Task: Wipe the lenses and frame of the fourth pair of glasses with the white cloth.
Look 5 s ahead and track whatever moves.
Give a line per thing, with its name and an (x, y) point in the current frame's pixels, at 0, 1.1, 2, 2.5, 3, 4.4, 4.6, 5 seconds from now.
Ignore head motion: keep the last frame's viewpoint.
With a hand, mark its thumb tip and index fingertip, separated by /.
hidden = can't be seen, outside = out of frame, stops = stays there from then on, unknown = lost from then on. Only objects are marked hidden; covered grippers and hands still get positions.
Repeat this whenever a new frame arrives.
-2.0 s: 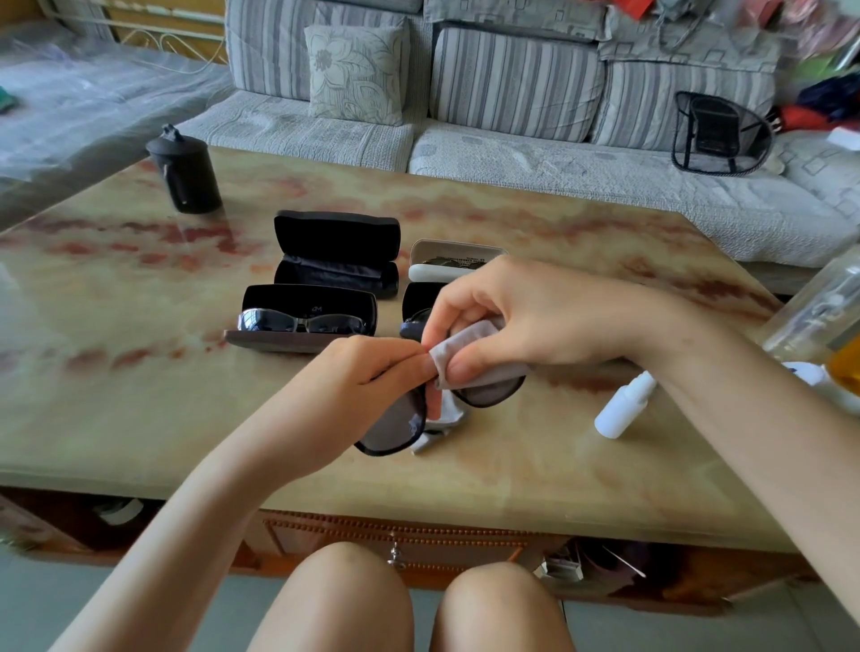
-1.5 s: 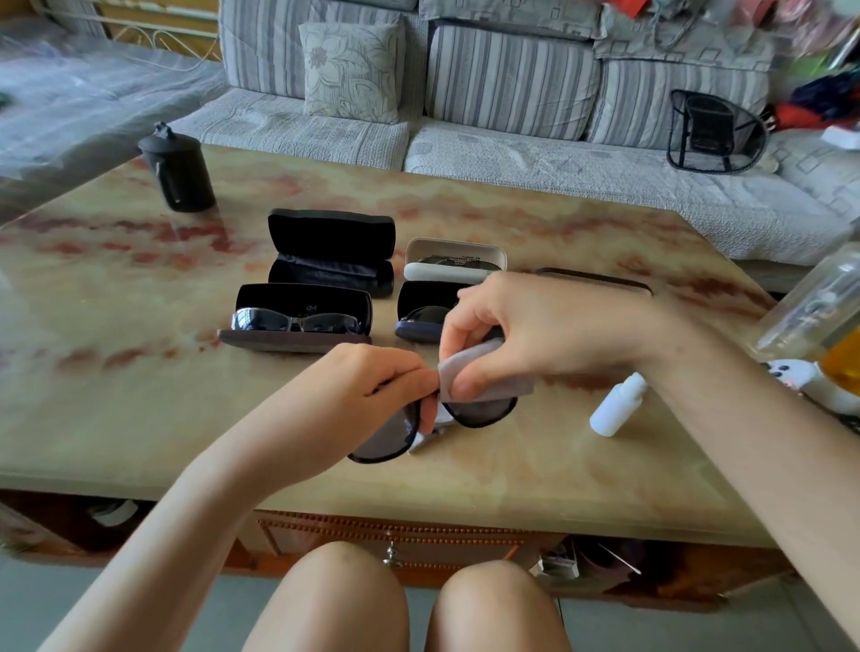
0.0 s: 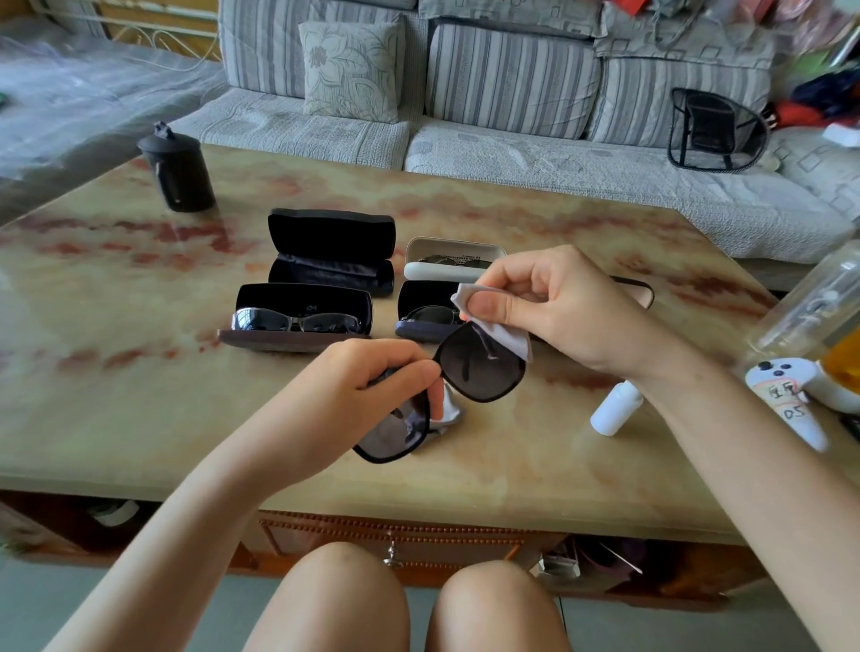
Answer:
black sunglasses with gold D logos: (438, 376) (419, 345) (422, 349) (425, 352) (434, 360) (423, 360) stops
white cleaning cloth: (497, 324) (468, 368) (467, 368) (479, 385) (461, 355) (504, 402) (497, 390) (497, 419)
left hand: (454, 360)/(446, 412) (406, 339)/(443, 338) (406, 343)/(444, 340) (410, 348)/(445, 337) (424, 356)/(459, 346) (410, 359)/(446, 353) (413, 360)/(449, 352) (414, 365)/(450, 357)
right hand: (463, 307)/(465, 318) (474, 346)/(447, 337) (474, 343)/(464, 345) (468, 358)/(450, 357) (463, 353)/(445, 361) (497, 359)/(535, 390) (484, 348)/(520, 380) (466, 377)/(478, 375)

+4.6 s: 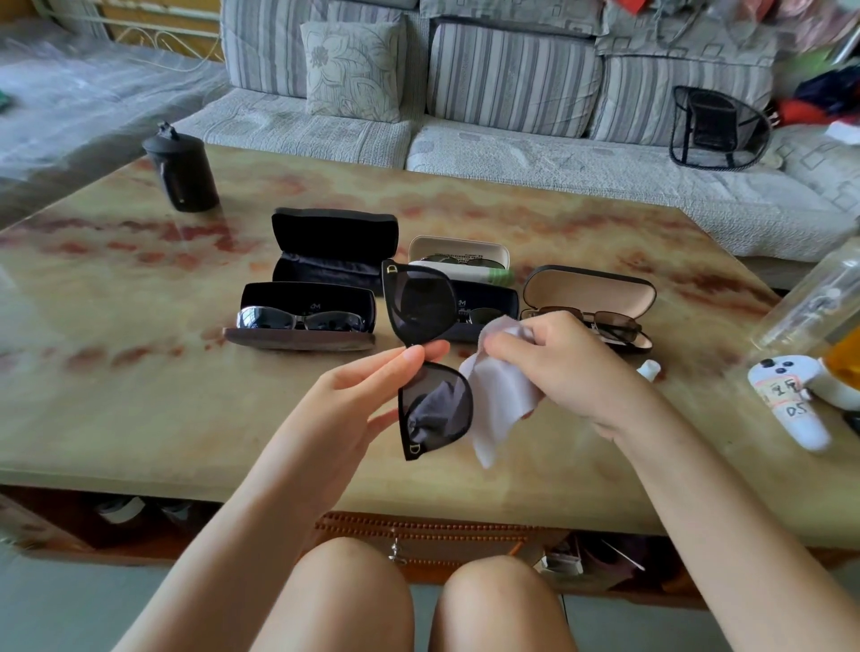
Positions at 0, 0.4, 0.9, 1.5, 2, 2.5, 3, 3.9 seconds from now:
black sunglasses with gold D logos: (427, 358) (427, 362) (423, 356) (419, 355) (408, 356) (418, 357) (424, 360) (425, 354)
white cleaning cloth: (500, 386) (501, 415) (491, 393) (459, 417) (432, 395) (449, 408) (450, 405) (463, 410)
left hand: (418, 356)/(453, 348) (418, 362)/(453, 353) (416, 361)/(449, 346) (414, 362)/(446, 347) (414, 371)/(454, 375) (423, 374)/(459, 377) (432, 367)/(469, 373) (412, 370)/(434, 346)
right hand: (487, 345)/(522, 376) (469, 374)/(481, 372) (478, 329)/(464, 352) (440, 367)/(416, 359) (434, 379)/(440, 322) (416, 419)/(415, 405) (429, 403)/(418, 384) (436, 401)/(423, 386)

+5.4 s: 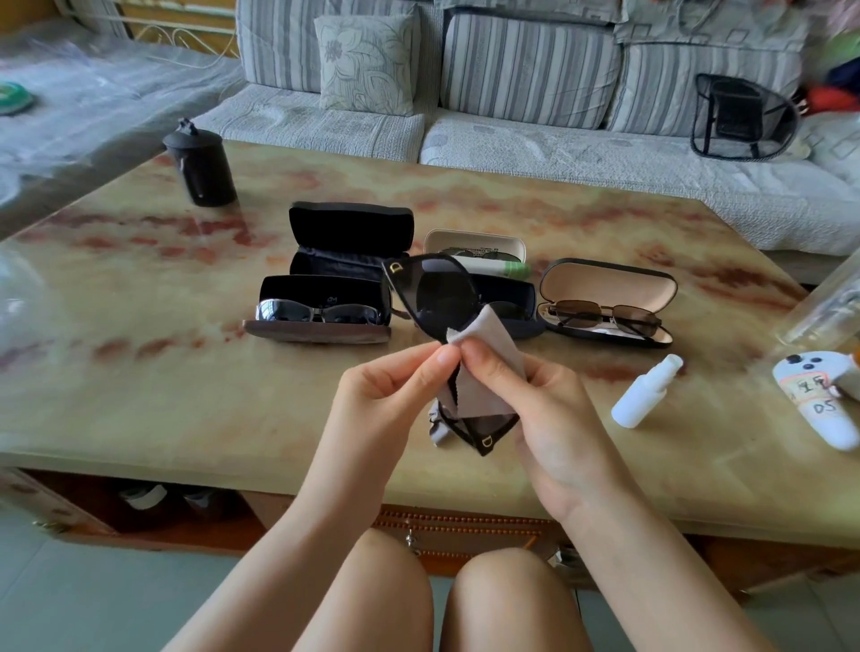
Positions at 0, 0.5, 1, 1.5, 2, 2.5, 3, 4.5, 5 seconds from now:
black sunglasses with gold D logos: (454, 347) (442, 343) (459, 347) (443, 339) (447, 330) (430, 319) (447, 330) (446, 329) (455, 338)
white cleaning cloth: (484, 370) (492, 404) (488, 377) (479, 366) (498, 356) (488, 378) (484, 357) (503, 339) (482, 373)
left hand: (451, 357)/(479, 352) (426, 339)/(467, 332) (447, 355)/(478, 361) (438, 346)/(462, 333) (438, 332)/(470, 321) (417, 321)/(453, 317) (438, 331)/(467, 333) (433, 332)/(464, 325) (445, 341)/(479, 338)
right hand: (469, 351)/(445, 360) (460, 436)/(456, 401) (467, 360)/(450, 367) (453, 357)/(445, 359) (486, 333)/(457, 334) (473, 393)/(458, 375) (473, 346)/(455, 351) (494, 330)/(488, 381) (456, 388)/(452, 356)

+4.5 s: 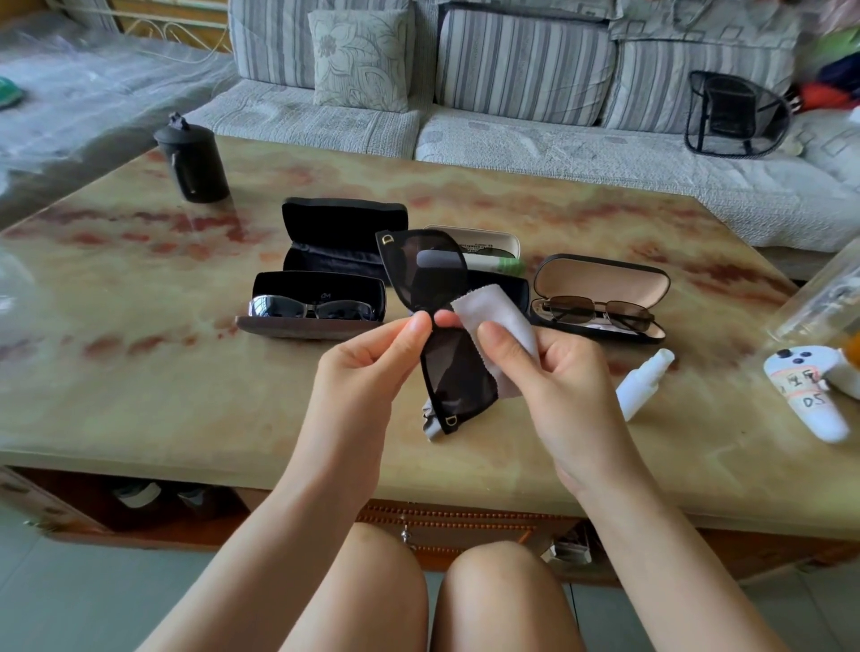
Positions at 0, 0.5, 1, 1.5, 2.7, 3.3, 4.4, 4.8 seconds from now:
black sunglasses with gold D logos: (438, 324) (447, 333) (439, 336) (436, 330) (449, 337) (448, 338) (445, 351) (437, 341)
white cleaning cloth: (496, 333) (474, 368) (461, 376) (483, 381) (499, 357) (490, 366) (467, 389) (451, 377)
left hand: (425, 326)/(457, 320) (437, 335)/(472, 332) (428, 341)/(462, 338) (425, 331)/(460, 326) (441, 347)/(453, 322) (439, 349)/(473, 343) (453, 355)/(446, 359) (426, 317)/(448, 362)
right hand: (486, 324)/(481, 375) (448, 382)/(445, 351) (425, 383)/(429, 380) (462, 414)/(462, 396) (481, 349)/(455, 362) (474, 379)/(452, 352) (448, 399)/(442, 358) (432, 399)/(430, 353)

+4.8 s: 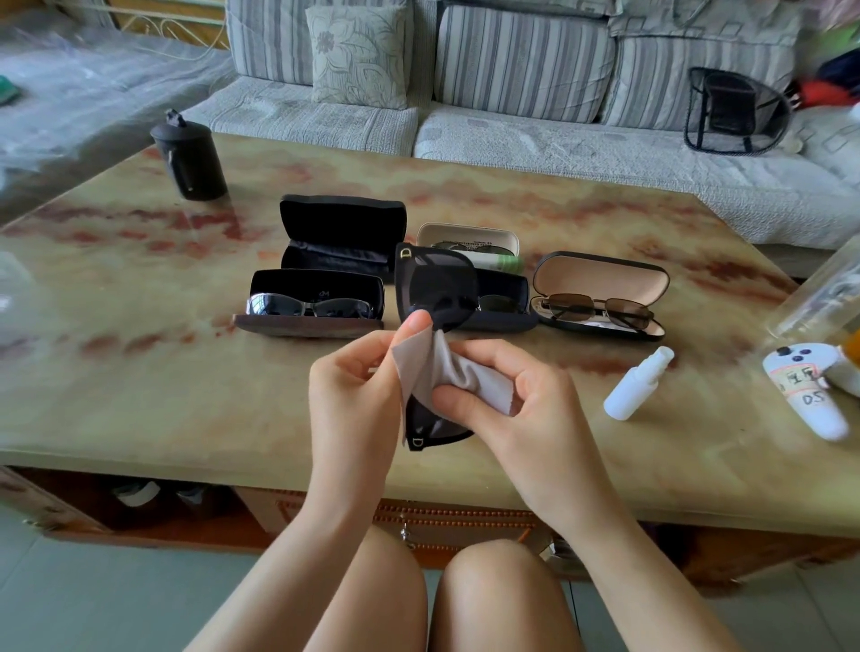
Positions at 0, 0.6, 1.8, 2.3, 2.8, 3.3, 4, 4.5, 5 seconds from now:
black sunglasses with gold D logos: (435, 339) (447, 337) (448, 331) (451, 347) (435, 337) (428, 334) (430, 341) (434, 347) (427, 344)
white cleaning cloth: (449, 375) (456, 366) (469, 365) (471, 380) (492, 356) (462, 391) (465, 394) (471, 387) (491, 411)
left hand: (424, 315)/(446, 360) (439, 324)/(461, 351) (406, 323)/(439, 320) (450, 358)/(479, 368) (420, 338)/(458, 335) (417, 336)/(454, 329) (421, 342)/(461, 339) (433, 354)/(465, 344) (411, 344)/(451, 344)
right hand: (430, 397)/(428, 351) (432, 381)/(438, 364) (470, 371)/(458, 359) (452, 381)/(442, 371) (492, 352)/(454, 372) (432, 420)/(438, 383) (431, 429)/(436, 388) (443, 367)/(433, 352) (453, 430)/(442, 393)

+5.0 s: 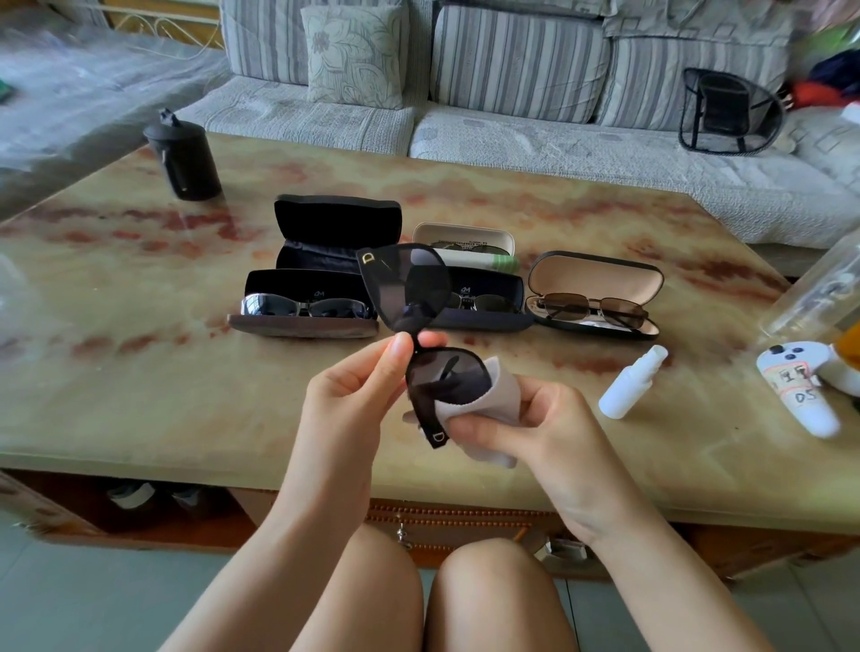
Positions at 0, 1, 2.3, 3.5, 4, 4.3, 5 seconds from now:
black sunglasses with gold D logos: (421, 344) (433, 359) (449, 379) (449, 366) (456, 369) (456, 367) (448, 376)
white cleaning cloth: (485, 410) (484, 371) (481, 381) (485, 382) (496, 376) (504, 364) (500, 384)
left hand: (405, 344)/(446, 344) (421, 359)/(454, 362) (444, 382)/(465, 389) (444, 372)/(468, 369) (447, 375)/(469, 372) (448, 369)/(474, 371) (449, 381)/(473, 382)
right hand: (447, 430)/(437, 393) (497, 346)/(485, 331) (453, 360)/(449, 344) (454, 365)/(455, 349) (478, 353)/(474, 340) (480, 333)/(463, 331) (464, 380)/(465, 344)

